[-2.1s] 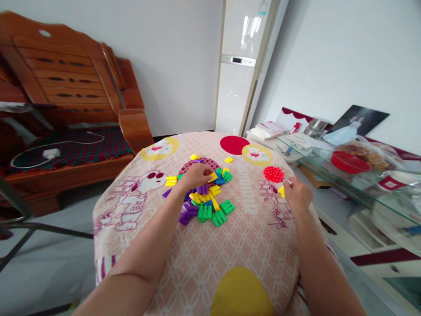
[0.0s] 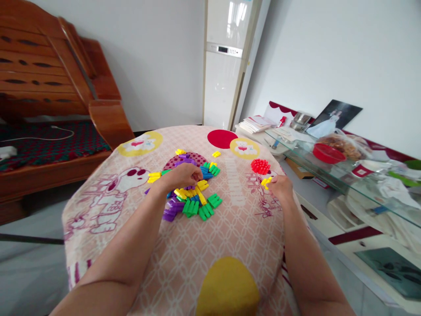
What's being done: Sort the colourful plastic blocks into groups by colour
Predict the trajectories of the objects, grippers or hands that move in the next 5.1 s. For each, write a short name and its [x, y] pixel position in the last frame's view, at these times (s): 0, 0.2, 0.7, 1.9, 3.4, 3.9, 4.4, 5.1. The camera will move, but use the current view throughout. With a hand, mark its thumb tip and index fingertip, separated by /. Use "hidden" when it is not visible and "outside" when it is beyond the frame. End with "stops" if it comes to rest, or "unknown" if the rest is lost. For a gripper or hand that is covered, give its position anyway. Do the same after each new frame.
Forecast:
yellow plastic block: [203, 185] [203, 185] [211, 189] [263, 183] [264, 184] [264, 184] [264, 184] hidden
yellow plastic block: hidden hidden hidden hidden [199, 184] [222, 182] [273, 168] [268, 181]
left hand: [194, 184]/[200, 182] [194, 186]/[201, 185] [210, 192]/[212, 187] [208, 175]/[211, 170] [204, 177]/[204, 185] [221, 185]/[220, 182] [218, 175]/[219, 169] [196, 195]/[206, 194]
right hand: [267, 182]/[268, 185] [267, 178]/[268, 178] [245, 184]/[242, 185] [265, 182]/[265, 184] [206, 203]/[197, 190] [225, 185]/[225, 190] [277, 168]/[276, 170] [280, 175]/[279, 176]

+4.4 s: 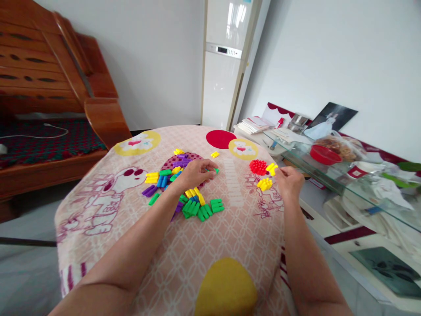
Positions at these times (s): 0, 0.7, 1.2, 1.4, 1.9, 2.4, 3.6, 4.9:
yellow plastic block: [272, 169] [267, 182] [267, 182] [267, 182] hidden hidden hidden hidden
yellow plastic block: [200, 197] [200, 197] [220, 190] [220, 194] [273, 177] [270, 181] [270, 181] hidden
yellow plastic block: [191, 193] [191, 193] [191, 193] [191, 193] [191, 193] [194, 190] [220, 182] [264, 180]
left hand: [217, 175]/[218, 170] [195, 195]/[205, 194] [214, 191]/[217, 191] [217, 192]/[219, 193] [189, 193]/[196, 195] [191, 193]/[196, 193] [219, 180]/[220, 178] [157, 162]/[159, 159]
right hand: [276, 169]/[274, 171] [279, 176]/[277, 177] [228, 190]/[226, 189] [222, 196]/[219, 195] [277, 175]/[275, 174] [278, 187]/[273, 185] [230, 183]/[226, 184] [270, 173]/[263, 171]

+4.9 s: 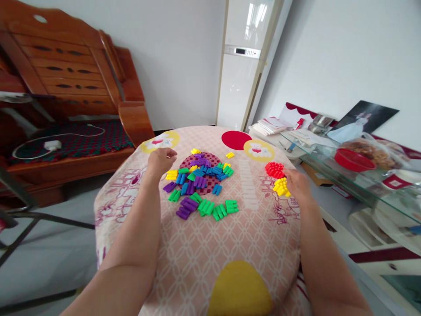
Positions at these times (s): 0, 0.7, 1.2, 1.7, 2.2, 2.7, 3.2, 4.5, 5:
yellow plastic block: [172, 175] [219, 172] [238, 189] [272, 183] [272, 186] hidden hidden hidden hidden
yellow plastic block: [195, 152] [195, 152] [195, 152] [195, 152] [195, 152] [195, 152] [211, 159] [283, 186] [277, 185]
yellow plastic block: [193, 169] [193, 169] [193, 169] [193, 169] [193, 169] [193, 169] [193, 169] [193, 169] [203, 165]
left hand: [176, 160]/[179, 157] [218, 170]/[221, 167] [239, 183]/[238, 186] [236, 182]/[238, 181] [223, 176]/[225, 176] [196, 151]/[197, 144] [211, 164]/[214, 160] [243, 193]/[249, 187] [198, 167]/[197, 163]
right hand: [288, 176]/[280, 174] [244, 187]/[240, 180] [241, 190]/[237, 189] [275, 180]/[273, 181] [273, 180]/[274, 181] [270, 179]/[269, 184] [260, 183]/[258, 187] [286, 193]/[287, 192] [279, 181]/[282, 186]

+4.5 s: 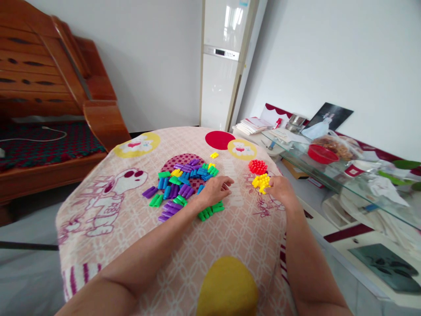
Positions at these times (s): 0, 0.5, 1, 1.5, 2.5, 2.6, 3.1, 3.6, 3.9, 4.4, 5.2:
yellow plastic block: [176, 173] [186, 168] [194, 164] [225, 186] [261, 181] [260, 181] [256, 182] [261, 181] hidden hidden hidden
yellow plastic block: [211, 166] [211, 166] [211, 166] [211, 166] [211, 166] [211, 166] [214, 167] [217, 168] [244, 167] [263, 177] [262, 176]
left hand: [228, 192]/[233, 185] [181, 170]/[180, 165] [195, 169]/[195, 163] [224, 191]/[226, 184] [220, 196]/[225, 188] [220, 195]/[225, 188] [218, 173]/[221, 170] [213, 168]/[218, 167] [238, 165]/[244, 162] [260, 173]/[262, 175] [218, 160]/[220, 158]
right hand: [267, 189]/[269, 187] [261, 178]/[264, 182] [246, 182]/[246, 186] [229, 189]/[227, 189] [264, 182]/[260, 179] [263, 182]/[260, 179] [260, 176]/[259, 177] [283, 169]/[280, 171] [278, 170]/[275, 171] stops

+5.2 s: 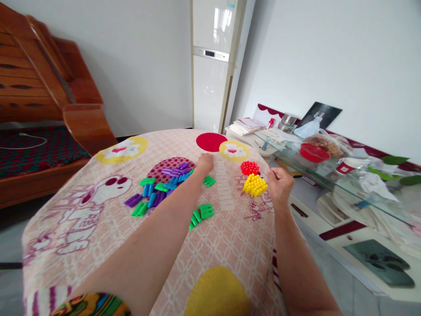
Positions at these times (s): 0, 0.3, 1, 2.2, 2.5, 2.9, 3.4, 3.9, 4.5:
green plastic block: [207, 211] [207, 211] [207, 211] [207, 211] [207, 211] [207, 213] [215, 176] [224, 165] [220, 162]
green plastic block: hidden hidden hidden [173, 175] [172, 176] [169, 173] [168, 172] [171, 171] [176, 162]
left hand: [209, 162]/[211, 161] [207, 160]/[210, 157] [248, 173]/[243, 177] [171, 177]/[180, 171] [170, 177]/[180, 172] [166, 177]/[179, 170] [169, 175]/[177, 171] [175, 177]/[178, 174] [180, 168]/[184, 165]
right hand: [269, 170]/[267, 172] [270, 170]/[268, 172] [268, 170]/[266, 172] [220, 195]/[219, 199] [215, 197]/[215, 201] [209, 217]/[209, 210] [218, 179]/[219, 178] [227, 167]/[228, 168] [185, 175]/[185, 178]

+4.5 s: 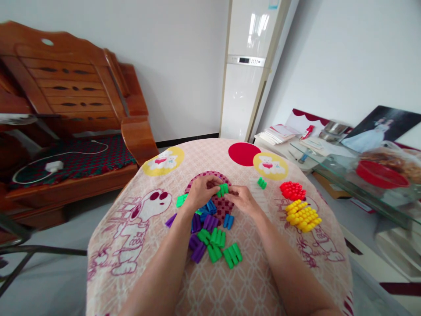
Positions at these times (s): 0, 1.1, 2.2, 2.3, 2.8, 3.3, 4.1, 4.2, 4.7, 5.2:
green plastic block: [223, 190] [256, 183] [258, 183] [258, 183] [258, 183] [258, 183] hidden hidden hidden hidden
green plastic block: hidden [196, 208] hidden hidden [218, 192] [270, 172] [260, 183] [260, 184] [253, 187] [252, 185]
green plastic block: [181, 201] [181, 201] [181, 201] [181, 201] [181, 201] [181, 201] [181, 201] [181, 201] [182, 199] [183, 184]
left hand: [219, 188]/[222, 184] [204, 181]/[206, 177] [203, 210]/[209, 190] [206, 212]/[212, 189] [212, 193]/[219, 186] [200, 181]/[201, 175] [180, 182]/[182, 179] [179, 184]/[182, 181] [183, 208]/[189, 196] [188, 188]/[185, 187]
right hand: [223, 196]/[223, 197] [259, 184]/[258, 186] [244, 188]/[243, 192] [243, 188]/[243, 192] [229, 193]/[227, 197] [272, 174]/[270, 174] [268, 178]/[264, 180] [267, 178]/[262, 178] [265, 179]/[262, 183] [250, 187]/[254, 187]

